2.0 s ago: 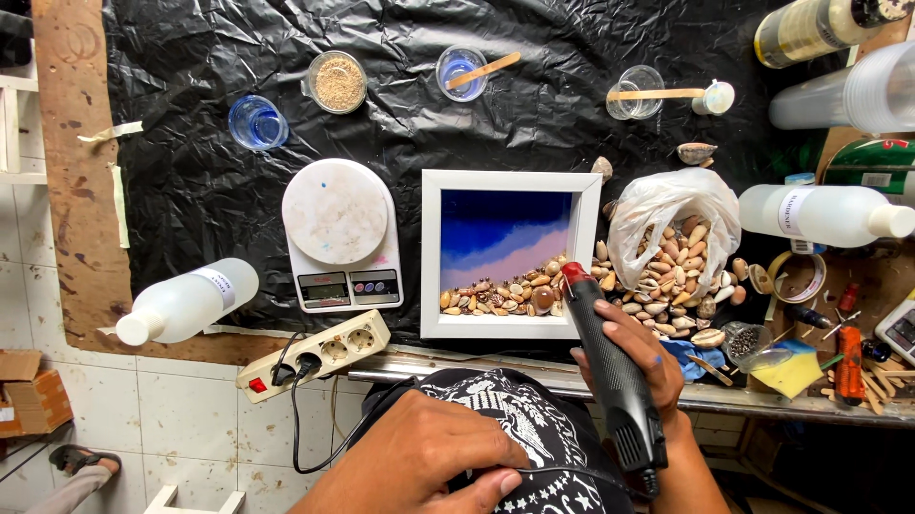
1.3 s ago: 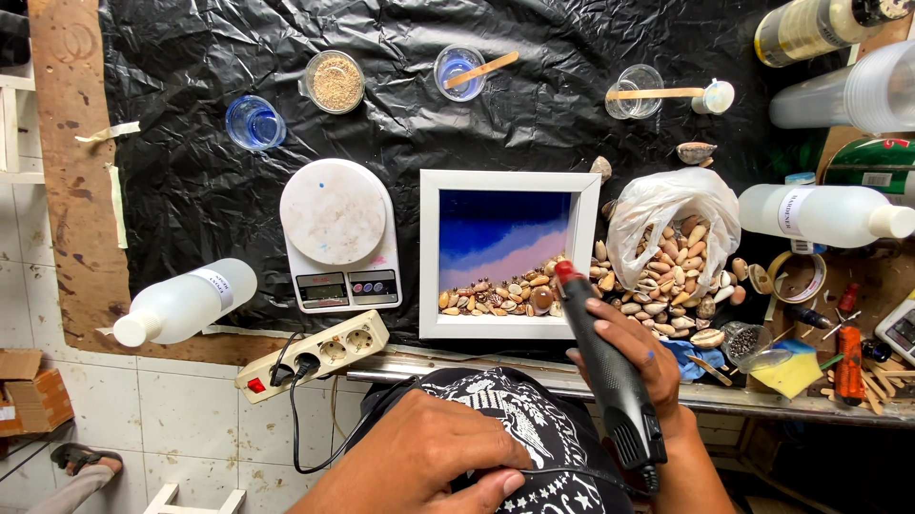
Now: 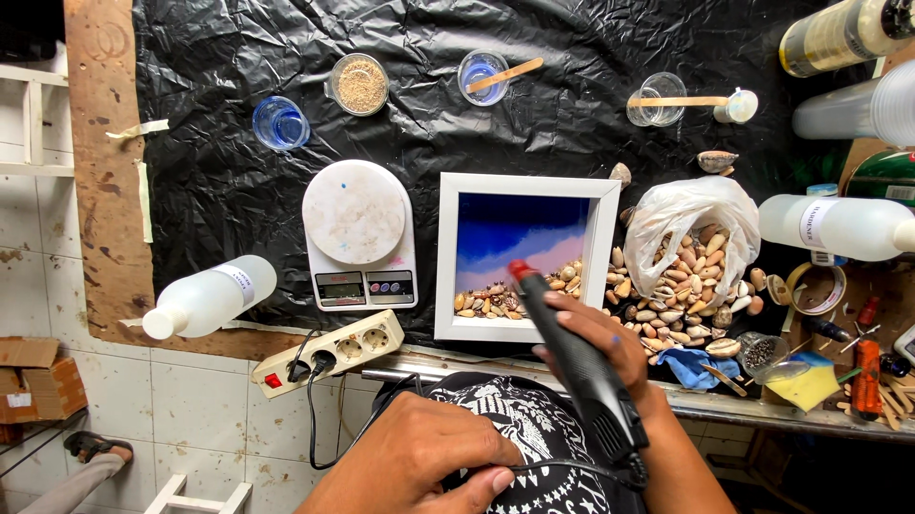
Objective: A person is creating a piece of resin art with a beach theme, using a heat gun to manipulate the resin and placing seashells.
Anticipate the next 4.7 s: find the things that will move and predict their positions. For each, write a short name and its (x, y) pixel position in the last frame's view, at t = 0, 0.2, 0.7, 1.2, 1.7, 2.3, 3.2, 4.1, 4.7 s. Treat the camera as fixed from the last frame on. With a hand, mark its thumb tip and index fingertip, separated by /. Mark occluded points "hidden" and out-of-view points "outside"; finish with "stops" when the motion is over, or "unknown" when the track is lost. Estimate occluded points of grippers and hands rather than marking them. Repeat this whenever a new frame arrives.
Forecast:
black heat gun with red nozzle: (582, 368) (609, 368) (589, 418) (549, 416) (521, 425) (538, 431) (566, 418) (555, 406) (543, 410)
left hand: (510, 468)/(511, 469) (512, 478)/(506, 486) (503, 484)/(496, 486) (478, 470)/(480, 469) (453, 469)/(452, 473) (453, 482)/(454, 480) (456, 488)/(457, 488) stops
right hand: (537, 351)/(566, 318) (564, 347)/(599, 322) (546, 392)/(586, 365) (506, 389)/(542, 362) (481, 397)/(513, 368) (496, 401)/(533, 373) (530, 390)/(567, 369) (520, 380)/(552, 355) (504, 384)/(536, 356)

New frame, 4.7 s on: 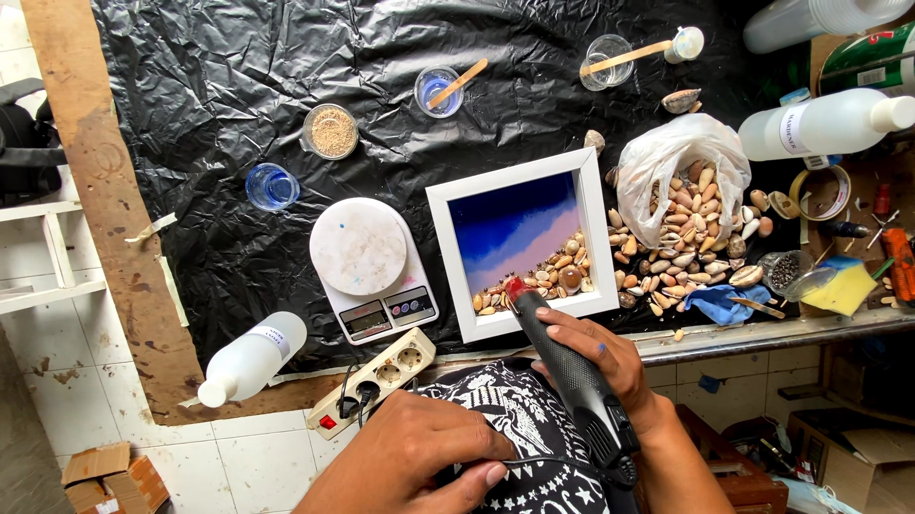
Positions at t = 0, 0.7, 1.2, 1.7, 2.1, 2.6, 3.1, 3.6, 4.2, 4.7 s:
black heat gun with red nozzle: (576, 380) (603, 382) (604, 390) (608, 391) (618, 372) (615, 376) (617, 363) (577, 380) (571, 365) (603, 347)
left hand: (502, 463)/(503, 467) (510, 467)/(509, 471) (508, 472)/(510, 473) (509, 467)/(508, 470) (511, 468)/(509, 469) (515, 464)/(514, 468) (513, 460)/(512, 464) (504, 458)/(503, 465) (493, 445)/(489, 452) (488, 426)/(487, 434)
right hand: (535, 366)/(555, 331) (562, 367)/(591, 342) (560, 372)/(588, 342) (570, 367)/(600, 340) (577, 350)/(611, 327) (575, 353)/(606, 327) (581, 341)/(612, 319) (537, 363)/(561, 341) (529, 349)/(554, 328) (568, 328)/(601, 317)

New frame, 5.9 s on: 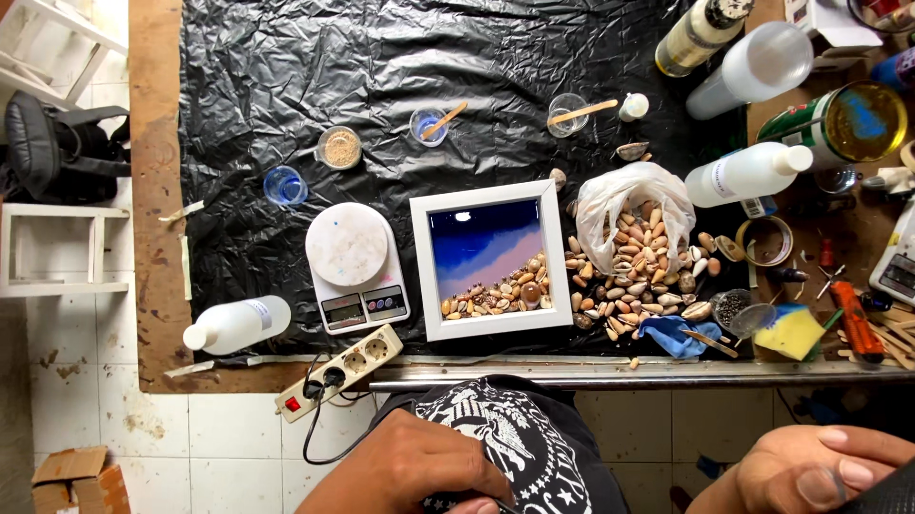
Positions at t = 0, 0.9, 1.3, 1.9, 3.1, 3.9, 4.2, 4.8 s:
black heat gun with red nozzle: (889, 498) (865, 452) (749, 427) (581, 390) (680, 277) (678, 257) (659, 256) (570, 279)
left hand: (505, 503)/(504, 503) (515, 492)/(518, 488) (531, 476)/(514, 460) (508, 426)/(512, 385) (489, 383)/(496, 373) (489, 375)/(482, 376) (486, 385)/(463, 405) (482, 385)/(464, 404)
right hand: (853, 471)/(821, 455) (861, 393)/(848, 387) unknown

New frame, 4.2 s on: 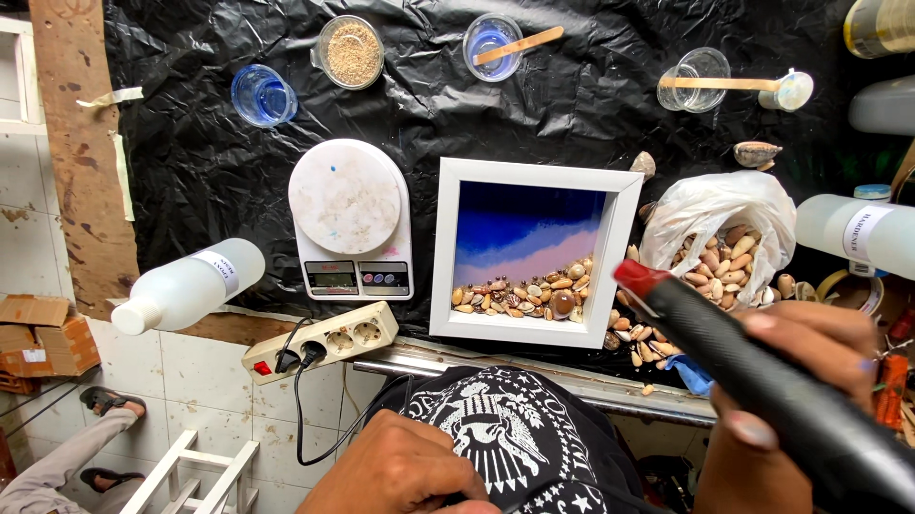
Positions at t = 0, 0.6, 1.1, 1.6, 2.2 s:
black heat gun with red nozzle: (772, 385) (647, 396) (693, 384) (625, 350) (622, 350)
right hand: (733, 418)/(769, 321) (615, 441)/(638, 354) (663, 412)/(695, 333) (574, 352)/(595, 287) (569, 352)/(592, 286)

